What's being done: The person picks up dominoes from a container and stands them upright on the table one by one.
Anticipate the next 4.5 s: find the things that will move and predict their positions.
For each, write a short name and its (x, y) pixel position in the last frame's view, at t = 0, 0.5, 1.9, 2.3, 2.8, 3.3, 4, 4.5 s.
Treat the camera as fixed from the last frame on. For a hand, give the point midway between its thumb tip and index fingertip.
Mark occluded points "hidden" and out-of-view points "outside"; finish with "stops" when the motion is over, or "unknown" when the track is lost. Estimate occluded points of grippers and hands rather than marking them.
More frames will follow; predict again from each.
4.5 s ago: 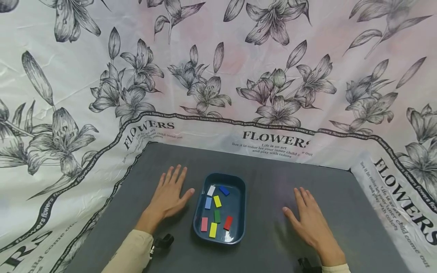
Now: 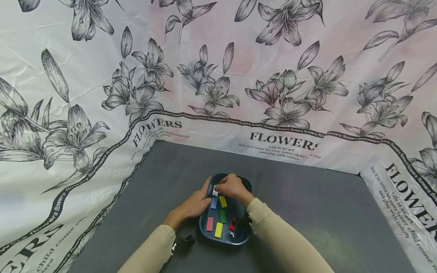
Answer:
white domino: (215, 191) (212, 190) (212, 190) (212, 190) (216, 184) (227, 176) (254, 173) (268, 183)
right hand: (219, 188) (217, 186) (216, 187) (215, 187) (220, 183) (230, 173) (256, 170) (270, 181)

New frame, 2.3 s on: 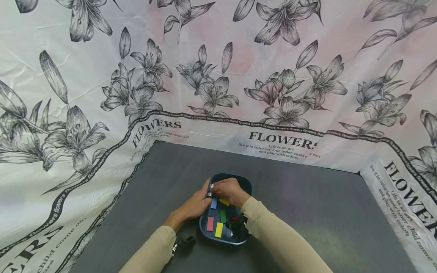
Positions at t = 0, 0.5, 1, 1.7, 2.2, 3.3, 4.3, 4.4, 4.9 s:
white domino: (212, 190) (216, 184) (227, 176) (254, 172) (268, 182) (272, 203) stops
right hand: (215, 187) (220, 183) (230, 173) (256, 170) (270, 180) (274, 201) (274, 202) (275, 201) (279, 194)

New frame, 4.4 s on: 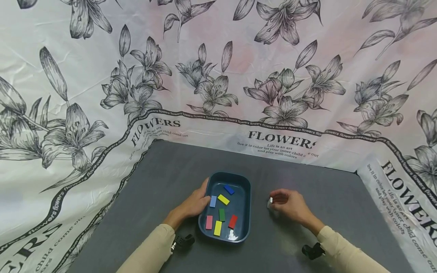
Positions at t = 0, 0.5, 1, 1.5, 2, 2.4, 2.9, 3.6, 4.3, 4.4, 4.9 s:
light blue domino: (213, 202) (213, 202) (213, 202) (213, 202) (213, 202) (213, 202) (213, 202) (212, 195) (210, 191) stops
right hand: (273, 200) (278, 193) (268, 184) (253, 184) (236, 191) (226, 194) (220, 196) (216, 192) stops

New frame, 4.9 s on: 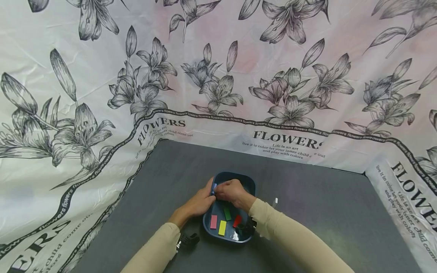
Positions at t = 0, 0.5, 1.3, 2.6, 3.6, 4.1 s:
light blue domino: (214, 189) (214, 188) (221, 186) (269, 179) (286, 201) (282, 205)
right hand: (218, 189) (218, 189) (224, 185) (271, 178) (287, 200) (284, 205)

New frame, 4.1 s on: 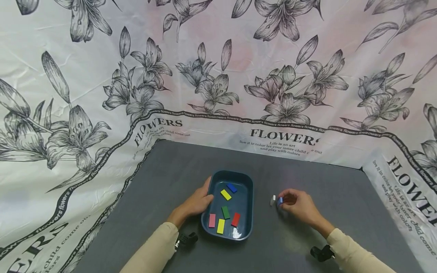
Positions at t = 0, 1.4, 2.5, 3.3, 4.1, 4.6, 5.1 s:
yellow domino: (226, 195) (226, 195) (226, 195) (226, 195) (226, 195) (224, 194) (217, 195)
right hand: (281, 202) (287, 198) (272, 182) (244, 188) (234, 196) (229, 195) (221, 194)

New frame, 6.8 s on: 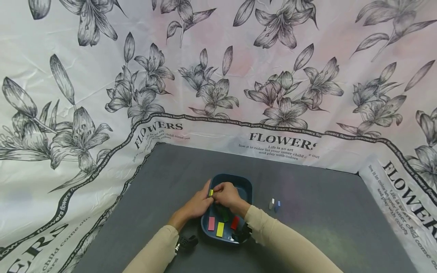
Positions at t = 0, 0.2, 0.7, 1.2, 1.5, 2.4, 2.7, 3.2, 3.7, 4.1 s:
yellow domino: (211, 193) (211, 193) (212, 194) (217, 192) (220, 190) (244, 191) (259, 189) (280, 187) (290, 191) (288, 202)
right hand: (216, 193) (216, 193) (216, 194) (220, 190) (223, 187) (245, 190) (260, 189) (280, 187) (290, 190) (289, 200)

